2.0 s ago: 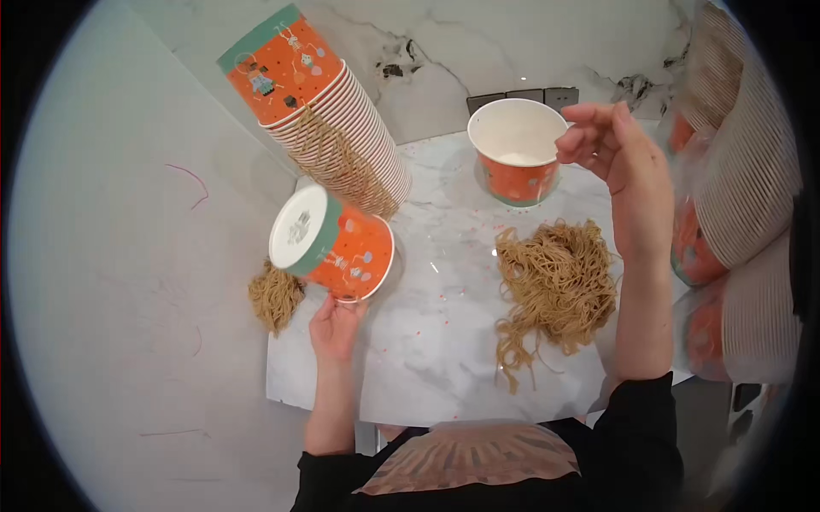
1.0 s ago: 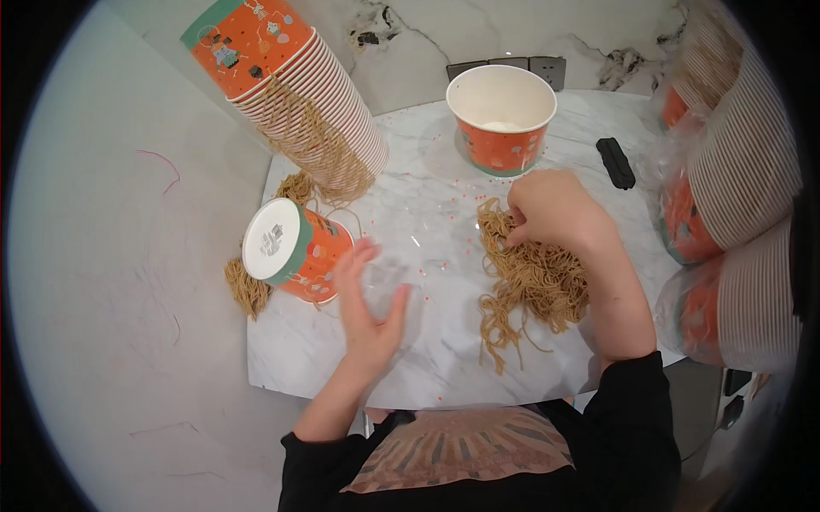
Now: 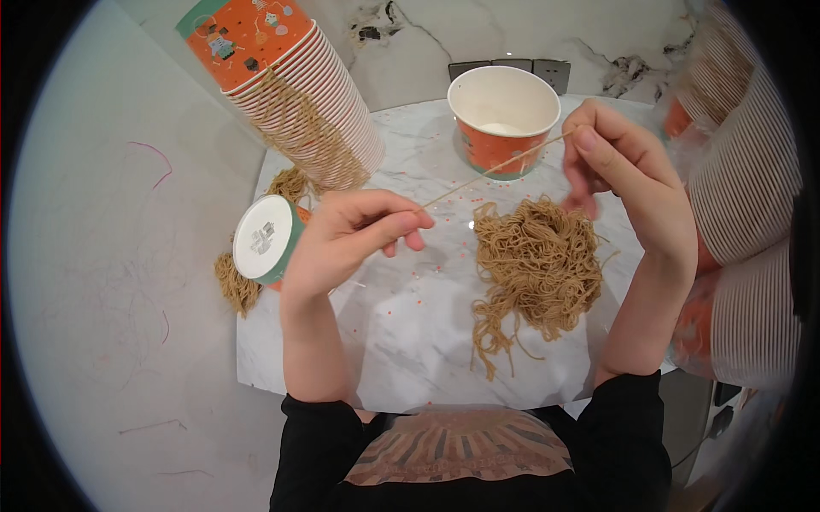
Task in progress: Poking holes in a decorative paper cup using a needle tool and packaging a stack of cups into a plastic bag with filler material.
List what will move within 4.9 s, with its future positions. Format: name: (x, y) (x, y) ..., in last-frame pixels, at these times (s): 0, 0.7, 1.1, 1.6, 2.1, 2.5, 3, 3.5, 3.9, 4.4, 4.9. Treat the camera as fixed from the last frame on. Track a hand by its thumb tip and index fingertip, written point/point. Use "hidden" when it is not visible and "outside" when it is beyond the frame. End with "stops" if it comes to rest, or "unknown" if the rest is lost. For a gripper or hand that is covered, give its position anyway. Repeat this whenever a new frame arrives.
orange paper cup with green base: (504, 120) (504, 120) (504, 120) (468, 136) (443, 184) (444, 173) (429, 170) (407, 173) (410, 177) (408, 173) (411, 187)
single strand of tan twine: (495, 170) (437, 252) (425, 242) (432, 230) (441, 216) (448, 204) hidden hidden hidden hidden (455, 193)
left hand: (410, 219)/(425, 222) (431, 253)/(430, 259) (408, 244)/(409, 260) (386, 199)/(397, 190) (422, 203)/(429, 165) (426, 222)/(417, 149) (418, 218)/(396, 144) (398, 216)/(387, 144) (423, 219)/(412, 144) (420, 219)/(409, 146) (432, 222)/(426, 152)
right hand: (580, 137)/(576, 170) (470, 261)/(458, 207) (447, 253)/(445, 241) (497, 175)/(496, 171) (440, 300)/(425, 289) (474, 209)/(471, 201) (449, 225)/(444, 213) (454, 232)/(442, 218) (466, 233)/(459, 218) (465, 233)/(458, 219) (476, 197)/(473, 184)

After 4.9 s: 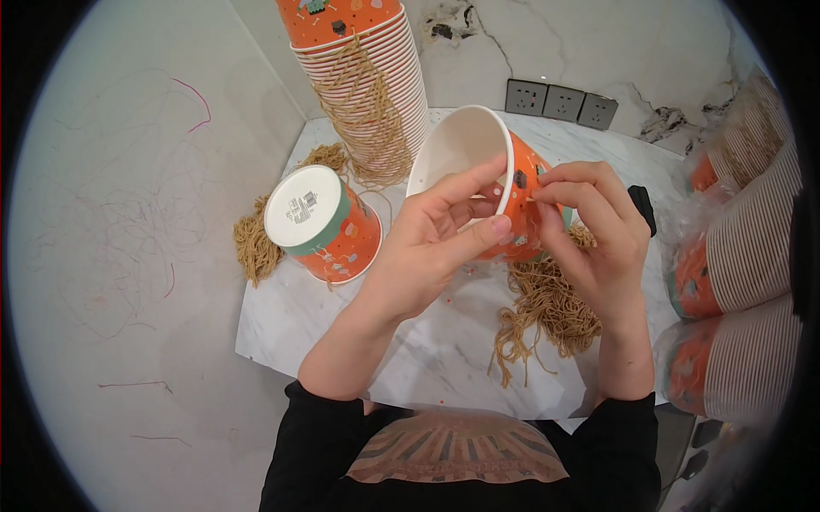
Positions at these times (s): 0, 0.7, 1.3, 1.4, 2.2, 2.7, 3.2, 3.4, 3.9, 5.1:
orange paper cup with green base: (488, 186) (479, 192) (482, 223) (482, 224) (506, 243) (498, 254) (499, 325) (511, 348) (491, 341) (526, 335)
single strand of tan twine: (530, 200) (527, 197) (527, 202) (527, 203) (527, 209) (518, 226) (509, 255) (511, 272) (507, 285) (475, 231)
left hand: (508, 221)/(505, 157) (514, 231)/(521, 173) (501, 208)/(516, 196) (504, 209)/(518, 199) (489, 205)/(490, 197) (495, 214)/(493, 208) (469, 234)/(484, 184) (491, 273)/(523, 230) (502, 277)/(535, 217) (442, 211)/(446, 221)
right hand: (546, 208)/(551, 195) (542, 215)/(544, 204) (541, 218)/(540, 203) (541, 218)/(540, 204) (564, 210)/(562, 202) (513, 238)/(521, 211) (522, 254)/(514, 242) (520, 272)/(511, 264) (516, 289)/(505, 280) (517, 273)/(509, 269)

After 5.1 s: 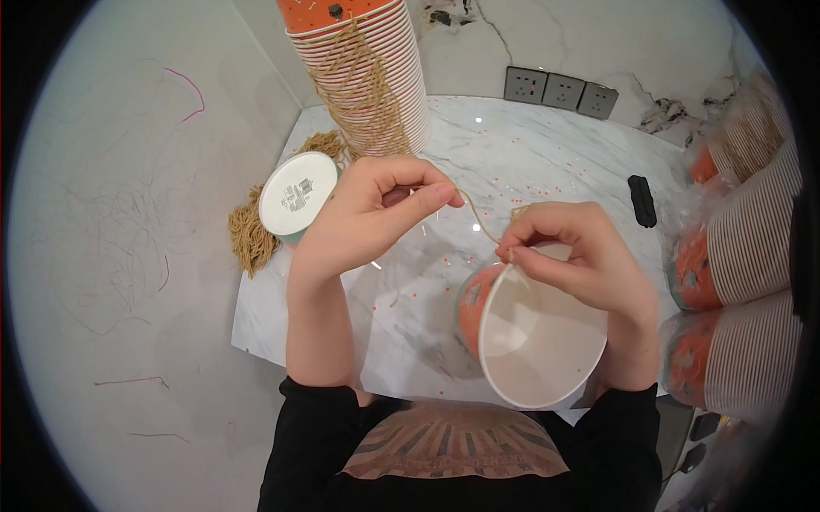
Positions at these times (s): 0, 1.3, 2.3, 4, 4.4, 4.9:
orange paper cup with green base: (532, 324) (498, 299) (499, 307) (498, 301) stops
single strand of tan twine: (477, 216) (453, 202) (455, 212) (448, 188) stops
left hand: (443, 196)/(446, 206) (446, 202)/(443, 194) (443, 203)/(449, 198) (464, 204)/(466, 203) stops
right hand: (520, 260)/(511, 256) (486, 198)/(490, 194) (480, 219)/(477, 192) (477, 238)/(480, 221) (475, 226)/(486, 211) (485, 219)/(495, 210)

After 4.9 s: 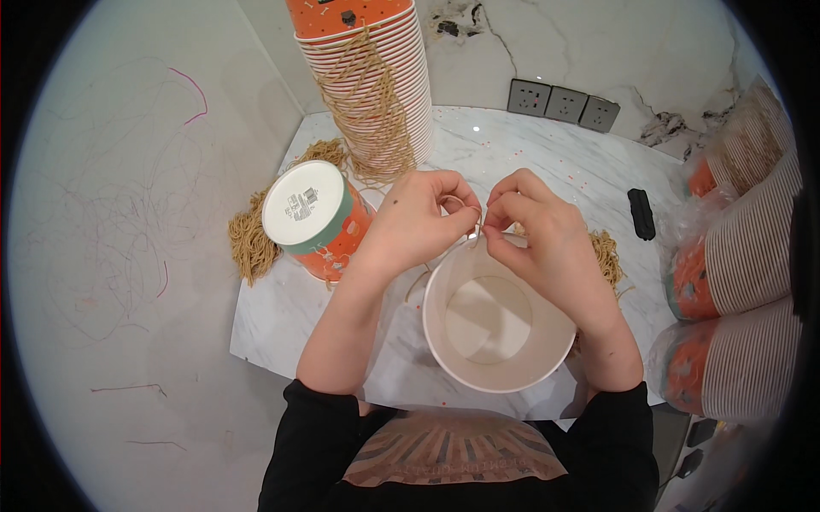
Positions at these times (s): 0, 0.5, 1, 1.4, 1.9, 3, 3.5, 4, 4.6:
orange paper cup with green base: (500, 314) (503, 303) (506, 306) (499, 294) stops
single strand of tan twine: (460, 202) (474, 196) (490, 199) (481, 195) (481, 202) (474, 201) (474, 206) (472, 202) (477, 213)
left hand: (472, 215)/(472, 214) (484, 206)/(483, 198) (487, 202)/(486, 193) (483, 200)/(481, 186) (481, 200)/(471, 188) (487, 212)/(475, 203) (481, 215)/(473, 210) (481, 215)/(477, 204) (477, 203)/(475, 203)
right hand: (492, 234)/(502, 225) (506, 209)/(510, 201) (506, 199)/(510, 194) (502, 204)/(511, 197) (497, 211)/(505, 204) (500, 214)/(500, 209) (497, 211)/(498, 209) (499, 212)/(500, 210) (489, 223)/(498, 213)

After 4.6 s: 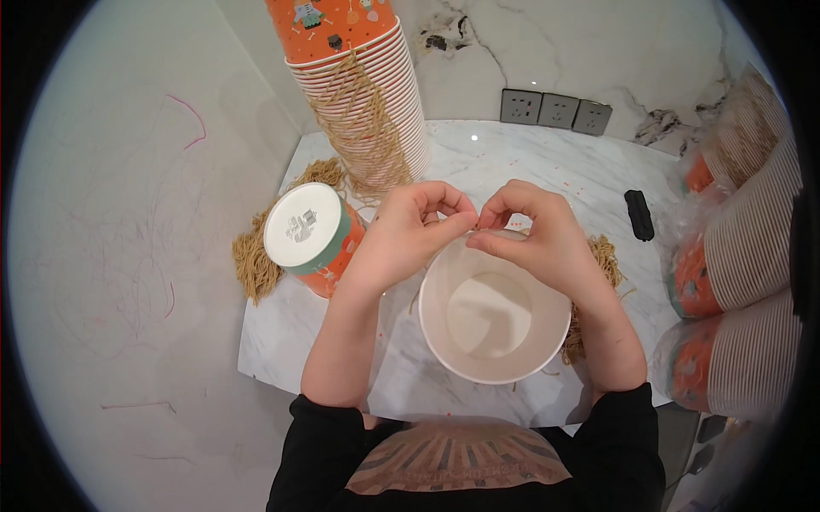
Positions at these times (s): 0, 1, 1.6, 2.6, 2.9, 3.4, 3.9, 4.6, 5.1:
left hand: (470, 217)/(468, 217) (465, 205)/(463, 208) (480, 229)/(476, 201) (475, 230)/(454, 212) (480, 234)/(462, 214) (476, 227)/(460, 207) (476, 220)/(473, 206) (463, 224)/(471, 199) (457, 215)/(463, 192)
right hand: (482, 237)/(491, 226) (478, 235)/(486, 216) (488, 232)/(493, 213) (493, 217)/(494, 223) (495, 213)/(498, 218) (499, 203)/(493, 204) (491, 215)/(492, 216) (479, 247)/(490, 231) (479, 245)/(490, 236)

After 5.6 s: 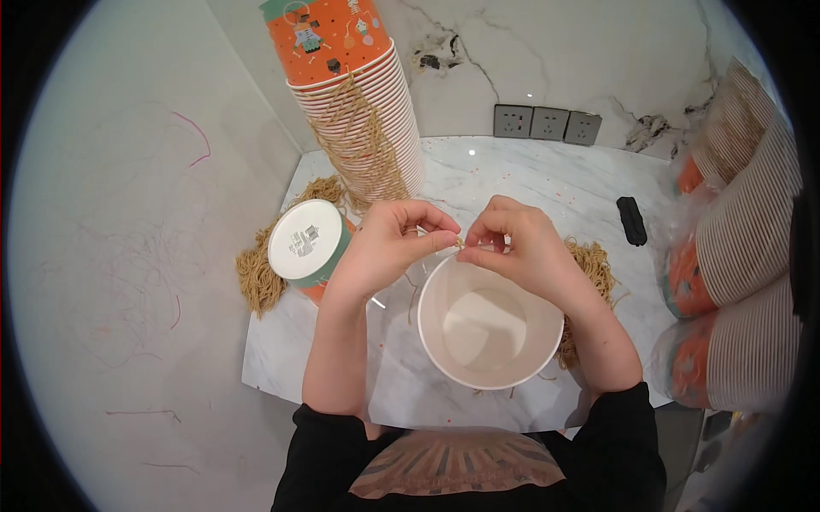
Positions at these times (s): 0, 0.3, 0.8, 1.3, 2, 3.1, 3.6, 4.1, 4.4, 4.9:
single strand of tan twine: (459, 243) (466, 242) (457, 242) (460, 251) (459, 252) (464, 235) (474, 222) (480, 228) (486, 228) (483, 236)
left hand: (452, 243)/(452, 232) (456, 241)/(457, 229) (463, 248)/(461, 231) (458, 259)/(455, 251) (442, 256)/(440, 246) (458, 225)/(454, 228) (465, 203)/(459, 207) (474, 211)/(469, 209) (478, 210)/(472, 208) (477, 211)/(474, 204)
right hand: (469, 258)/(481, 245) (470, 258)/(479, 247) (479, 260)/(491, 254) (484, 265)/(494, 258) (488, 269)/(500, 260) (476, 246)/(480, 243) (484, 237)/(491, 235) (485, 239)/(495, 241) (489, 244)/(496, 243) (488, 226)/(492, 222)

